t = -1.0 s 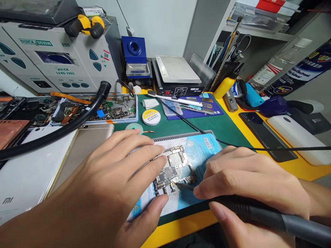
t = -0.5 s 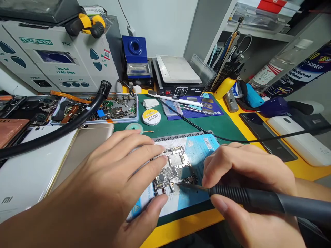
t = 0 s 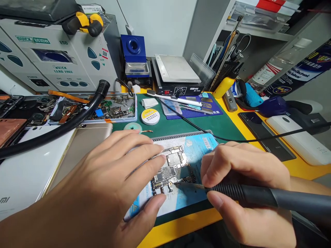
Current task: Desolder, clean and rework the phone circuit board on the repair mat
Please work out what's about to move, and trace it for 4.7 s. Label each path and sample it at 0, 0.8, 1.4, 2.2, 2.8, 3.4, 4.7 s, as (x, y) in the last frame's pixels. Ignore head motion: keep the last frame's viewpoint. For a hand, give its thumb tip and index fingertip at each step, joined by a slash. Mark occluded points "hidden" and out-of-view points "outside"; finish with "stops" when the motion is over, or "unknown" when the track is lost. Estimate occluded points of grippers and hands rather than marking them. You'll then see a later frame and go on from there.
soldering iron with grey handle: (259, 196) (261, 216) (265, 215) (257, 150) (258, 140) (253, 138) (254, 141)
left hand: (160, 184)/(170, 164) (159, 182)/(170, 163) (158, 183)/(170, 165) (163, 185)/(157, 157) (154, 187)/(171, 151) (158, 184)/(170, 157) (157, 183)/(168, 154)
right hand: (210, 190)/(215, 192) (210, 203)/(222, 220) (215, 204)/(238, 222) (206, 163)/(224, 164) (204, 158)/(219, 157) (201, 157)/(214, 155) (201, 159)/(214, 159)

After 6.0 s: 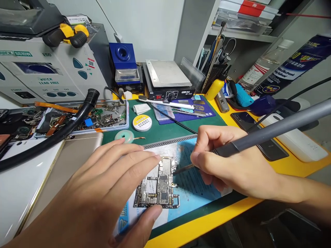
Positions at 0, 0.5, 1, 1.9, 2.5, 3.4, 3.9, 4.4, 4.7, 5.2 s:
soldering iron with grey handle: (241, 145) (241, 145) (241, 144) (243, 147) (242, 147) (240, 209) (241, 214) (242, 220) (242, 215) (245, 210)
left hand: (147, 194)/(157, 164) (147, 195)/(158, 162) (146, 194)/(160, 161) (148, 194)/(159, 162) (152, 198)/(161, 164) (150, 196)/(157, 165) stops
right hand: (190, 167)/(206, 164) (190, 168)/(206, 164) (191, 166)/(203, 164) (191, 167)/(204, 167) (191, 167)/(205, 166) (195, 186)/(205, 195) (196, 196)/(202, 206) (199, 197)/(203, 212) (195, 193)/(199, 206) (196, 188)/(204, 198)

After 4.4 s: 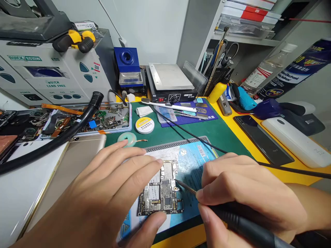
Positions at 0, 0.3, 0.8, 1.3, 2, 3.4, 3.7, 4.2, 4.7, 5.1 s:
soldering iron with grey handle: (247, 228) (247, 223) (250, 218) (253, 203) (241, 215) (245, 204) (247, 188) (246, 181) (245, 188) (246, 189)
left hand: (155, 200)/(161, 170) (154, 199)/(162, 169) (154, 199)/(161, 171) (155, 198)/(161, 171) (156, 194)/(162, 170) (153, 197)/(163, 173) (153, 196)/(168, 172) (152, 196)/(166, 173) (152, 193)/(162, 169) (153, 198)/(167, 172)
right hand: (202, 202)/(206, 218) (198, 198)/(203, 213) (199, 193)/(208, 204) (198, 189)/(209, 195) (194, 197)/(189, 202) (192, 197)/(200, 199) (191, 184)/(203, 187) (188, 179)/(209, 191) (187, 182)/(206, 191) (186, 181)/(201, 191)

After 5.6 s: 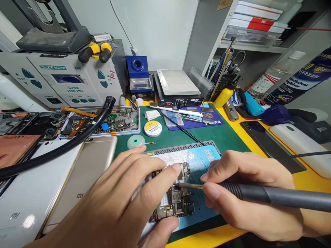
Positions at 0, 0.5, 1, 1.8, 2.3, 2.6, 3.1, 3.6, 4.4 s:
soldering iron with grey handle: (256, 194) (258, 185) (257, 180) (251, 229) (252, 233) (253, 233) (248, 239) (250, 240) (248, 244)
right hand: (196, 185)/(215, 197) (195, 185)/(215, 193) (195, 184)/(215, 188) (202, 206)/(208, 215) (199, 210)/(202, 217) (201, 207)/(203, 214) (202, 214)/(204, 221) (203, 210)/(204, 223) (205, 208)/(205, 221)

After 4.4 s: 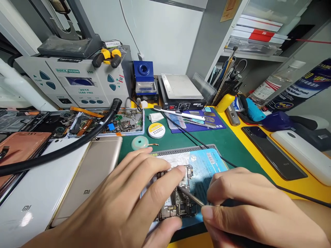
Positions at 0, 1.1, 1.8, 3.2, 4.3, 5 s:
soldering iron with grey handle: (247, 242) (279, 171) (269, 132) (144, 59) (145, 69) (145, 69)
phone circuit board: (173, 194) (174, 192) (176, 189) (175, 190) (175, 190) (172, 185)
left hand: (171, 200)/(181, 174) (174, 199)/(177, 165) (169, 204)/(175, 166) (110, 92)/(96, 82) (139, 128)/(135, 115) (168, 199)/(177, 170)
right hand: (207, 208)/(207, 220) (215, 168)/(235, 179) (213, 142)/(208, 140) (133, 52)/(143, 57) (178, 95)/(176, 101) (189, 124)/(193, 130)

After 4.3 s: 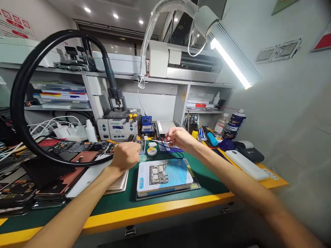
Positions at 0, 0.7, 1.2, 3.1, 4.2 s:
phone circuit board: (158, 174) (158, 173) (157, 170) (152, 171) (155, 171)
yellow squeeze bottle with black nozzle: (194, 134) (194, 134) (194, 134) (195, 135) (191, 149)
left hand: (143, 148)/(141, 142) (155, 179)/(161, 167) (161, 177)/(158, 163) (136, 109)/(130, 105) (152, 176)/(159, 157)
right hand: (160, 131)/(160, 134) (169, 145)/(171, 149) (185, 130)/(185, 132) (196, 127)/(199, 126) (189, 152)/(191, 146)

